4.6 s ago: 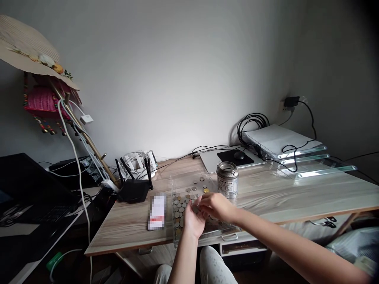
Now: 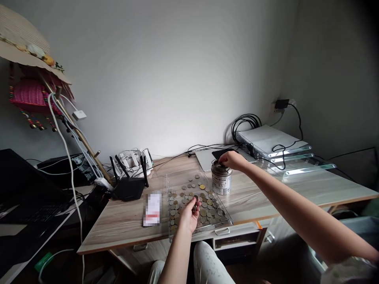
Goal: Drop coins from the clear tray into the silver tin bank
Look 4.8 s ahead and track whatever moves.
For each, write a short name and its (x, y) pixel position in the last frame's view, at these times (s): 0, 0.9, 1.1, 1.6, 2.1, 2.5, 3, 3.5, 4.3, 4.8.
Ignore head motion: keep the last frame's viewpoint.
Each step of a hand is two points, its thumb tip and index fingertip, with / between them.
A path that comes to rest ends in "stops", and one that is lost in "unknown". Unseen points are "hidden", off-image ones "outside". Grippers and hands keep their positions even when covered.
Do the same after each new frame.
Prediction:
small metal coin: hidden hidden hidden (196, 199) (220, 164) hidden hidden hidden hidden hidden
small metal coin: hidden hidden hidden hidden hidden hidden (198, 194) (218, 160) hidden hidden
left hand: (196, 198)/(198, 199) (200, 204)/(200, 199) (200, 200)/(201, 202) (203, 201)/(204, 205) (196, 205)/(196, 197) (195, 200)/(195, 196) (193, 198)/(195, 195) (187, 197)/(194, 194) (186, 196)/(194, 192) (182, 196)/(191, 191)
right hand: (223, 163)/(220, 163) (220, 162)/(219, 162) (221, 164)/(219, 164) (198, 197)/(198, 198) (220, 163)/(220, 164) (217, 163)/(215, 161) (202, 189)/(201, 189) (218, 164)/(216, 163) (221, 161)/(219, 161) (194, 210)/(190, 206)

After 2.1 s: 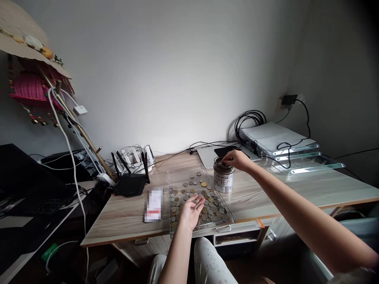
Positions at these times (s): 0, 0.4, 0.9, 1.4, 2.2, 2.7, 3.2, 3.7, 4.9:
small metal coin: hidden hidden (200, 192) (221, 157) hidden hidden hidden hidden hidden
small metal coin: hidden hidden hidden hidden (192, 205) (190, 204) (222, 158) hidden hidden
left hand: (197, 203)/(197, 195) (196, 198)/(196, 193) (194, 195)/(197, 193) (188, 194)/(195, 191) (187, 194)/(196, 189) (184, 193)/(192, 188) (189, 194)/(197, 190) (198, 208)/(193, 198) (197, 223)/(201, 223)
right hand: (223, 161)/(223, 161) (220, 161)/(218, 158) (204, 187)/(202, 186) (221, 161)/(218, 161) (224, 158)/(222, 159) (195, 207)/(191, 203) (224, 158)/(222, 159) (205, 181)/(200, 176) (223, 215)/(218, 217)

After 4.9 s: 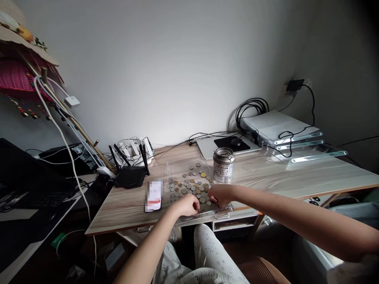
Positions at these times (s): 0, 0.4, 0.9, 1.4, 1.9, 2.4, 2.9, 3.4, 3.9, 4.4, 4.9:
small metal coin: hidden hidden (191, 183) (198, 168) (223, 151) hidden hidden hidden hidden hidden hidden
small metal coin: hidden hidden hidden hidden hidden (197, 185) (223, 152) hidden hidden hidden hidden
small metal coin: hidden hidden hidden hidden hidden hidden hidden hidden (200, 179) (219, 150) hidden
left hand: (196, 212)/(200, 213) (199, 211)/(200, 213) (196, 187)/(197, 189) (195, 187)/(195, 189) (199, 186)/(201, 187) (199, 186)/(199, 187) (194, 188)/(196, 186) stops
right hand: (222, 204)/(218, 206) (223, 207)/(220, 210) (192, 186)/(192, 186) (201, 167)/(199, 168) (227, 152)/(223, 152) (200, 188)/(197, 186) (224, 151)/(223, 152) (211, 170)/(208, 169) (204, 176)/(202, 177) (218, 154)/(216, 153) (203, 178)/(200, 178)

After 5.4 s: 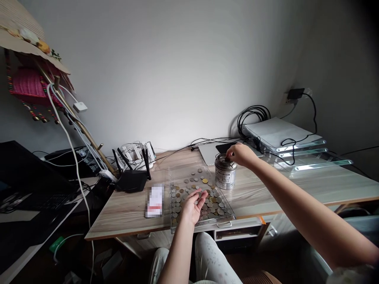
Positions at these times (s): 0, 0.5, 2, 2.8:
right hand: (230, 157)/(227, 157) (200, 196)/(199, 195) (229, 153)/(227, 153) (228, 156)/(225, 157)

